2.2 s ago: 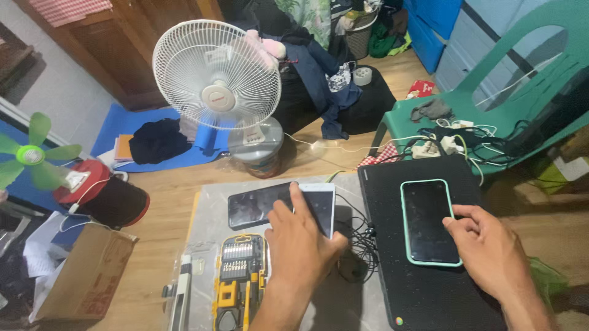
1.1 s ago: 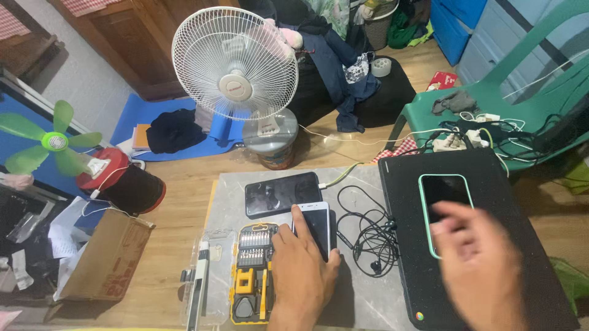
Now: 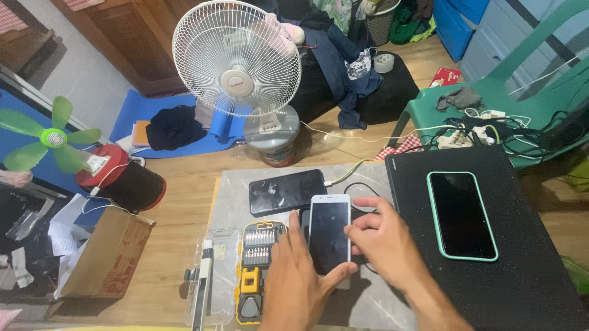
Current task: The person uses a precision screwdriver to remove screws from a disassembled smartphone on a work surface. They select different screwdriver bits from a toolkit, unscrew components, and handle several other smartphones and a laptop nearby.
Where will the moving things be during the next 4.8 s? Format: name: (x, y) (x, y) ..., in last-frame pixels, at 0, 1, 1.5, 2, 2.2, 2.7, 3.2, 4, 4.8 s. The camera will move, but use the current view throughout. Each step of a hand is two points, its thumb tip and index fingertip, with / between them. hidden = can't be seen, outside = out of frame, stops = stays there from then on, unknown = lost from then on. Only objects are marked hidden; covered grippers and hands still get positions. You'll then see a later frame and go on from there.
white smartphone: (329, 241) (325, 250) (306, 243) (311, 246) (312, 246) (312, 247) (311, 249) (316, 250) (317, 253)
left hand: (356, 269)/(288, 209) (307, 235)/(323, 233) (289, 232)/(304, 226) (295, 233)/(309, 227) (296, 233)/(310, 226) (295, 233)/(310, 227) (295, 233)/(310, 231) (308, 235)/(319, 225) (309, 237)/(310, 217)
right hand: (346, 227)/(356, 205) (354, 231)/(352, 208) (373, 196)/(376, 189) (361, 199)/(365, 189) (362, 199)/(368, 191) (360, 197)/(364, 187) (364, 193)/(367, 185) (366, 211)/(363, 213) (360, 214)/(357, 215)

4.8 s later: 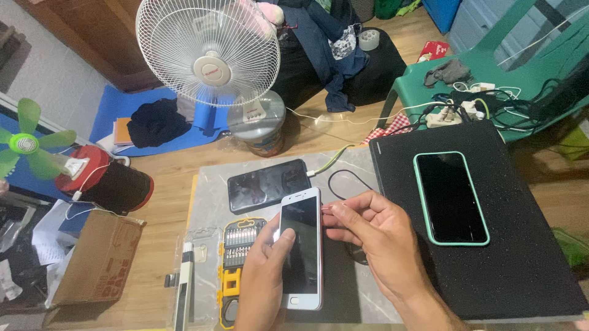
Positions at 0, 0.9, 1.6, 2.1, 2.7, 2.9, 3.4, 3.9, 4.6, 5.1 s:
white smartphone: (300, 249) (301, 248) (302, 250) (314, 250) (318, 251) (316, 250) (320, 253) (319, 255) (319, 252) (319, 239)
small metal SIM ejector pin: (328, 207) (332, 209) (332, 211) (339, 208) (344, 204) (344, 207) (345, 205) hidden hidden hidden
left hand: (290, 234)/(292, 212) (290, 235)/(279, 211) (293, 237)/(280, 211) (303, 239)/(283, 207) (308, 238)/(285, 208) (306, 238)/(284, 208) (313, 241)/(288, 210) (314, 242)/(288, 208) (317, 237)/(295, 197) (312, 233)/(288, 194)
right hand: (340, 207)/(338, 208) (346, 206)/(342, 209) (343, 209)/(341, 212) (349, 209)/(346, 208) (353, 208)/(350, 205) (353, 208)/(347, 203) (353, 205)/(342, 202) (352, 210)/(333, 201) (349, 212)/(332, 208) (348, 212)/(332, 206)

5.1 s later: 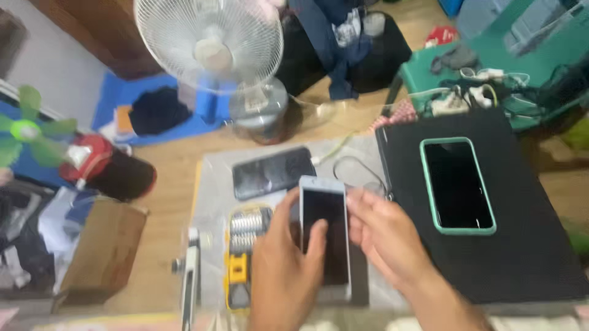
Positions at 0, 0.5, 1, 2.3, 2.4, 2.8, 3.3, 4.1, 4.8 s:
white smartphone: (325, 236) (319, 248) (323, 244) (313, 248) (311, 248) (313, 244) (333, 240) (314, 250) (309, 262)
small metal SIM ejector pin: hidden (352, 205) (356, 203) (381, 211) (383, 212) (372, 214) (377, 206) (366, 209) (355, 223)
left hand: (319, 230)/(295, 191) (313, 237)/(294, 204) (311, 233)/(302, 208) (303, 234)/(300, 213) (300, 235)/(297, 216) (305, 236)/(295, 210) (328, 233)/(314, 205) (304, 243)/(301, 216) (299, 255)/(289, 230)
right hand: (354, 210)/(338, 205) (361, 203)/(351, 204) (364, 200)/(354, 202) (391, 214)/(382, 206) (394, 216)/(386, 209) (381, 215)/(373, 209) (384, 210)/(378, 205) (378, 212)/(366, 206) (362, 223)/(355, 219)

